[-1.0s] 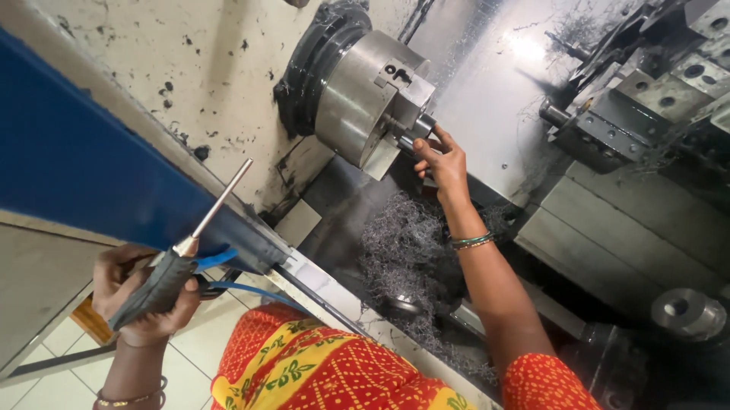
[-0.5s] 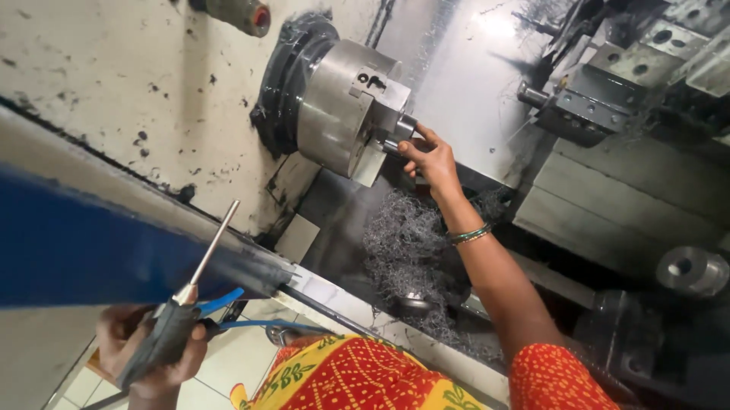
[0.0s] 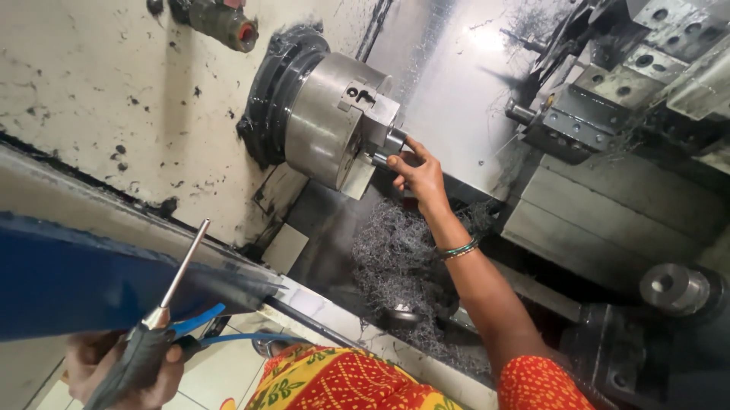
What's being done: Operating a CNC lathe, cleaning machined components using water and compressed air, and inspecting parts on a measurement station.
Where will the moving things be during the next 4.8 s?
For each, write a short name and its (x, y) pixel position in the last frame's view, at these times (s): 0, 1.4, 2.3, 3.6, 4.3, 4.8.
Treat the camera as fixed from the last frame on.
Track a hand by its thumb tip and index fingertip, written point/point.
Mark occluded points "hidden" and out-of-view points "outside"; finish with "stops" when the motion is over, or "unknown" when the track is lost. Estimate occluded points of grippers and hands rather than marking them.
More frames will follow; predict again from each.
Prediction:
compressed air gun with blue hose: (143, 351) (150, 341) (154, 341) (223, 221) (208, 207) (259, 173)
blue sliding lathe door: (74, 279) (74, 279) (74, 279) (74, 279) (74, 279) (161, 257)
left hand: (179, 340)/(151, 315) (181, 337)/(153, 316) (186, 335)/(156, 310) (238, 255)/(215, 233) (228, 224)/(221, 207) (277, 201)/(257, 175)
right hand: (389, 159)/(406, 138) (392, 158)/(409, 137) (395, 161)/(413, 141) (487, 368)/(474, 344) outside outside

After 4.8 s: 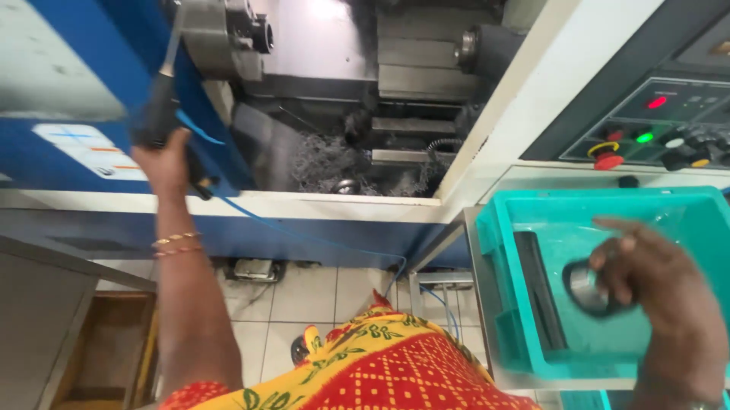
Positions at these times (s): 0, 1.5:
compressed air gun with blue hose: (160, 112) (250, 237)
machined metal ring: (595, 287) (249, 308)
blue sliding lathe door: (80, 97) (282, 113)
left hand: (186, 129)/(160, 116) (279, 269)/(274, 234)
right hand: (627, 237)/(605, 222) (305, 281)/(297, 237)

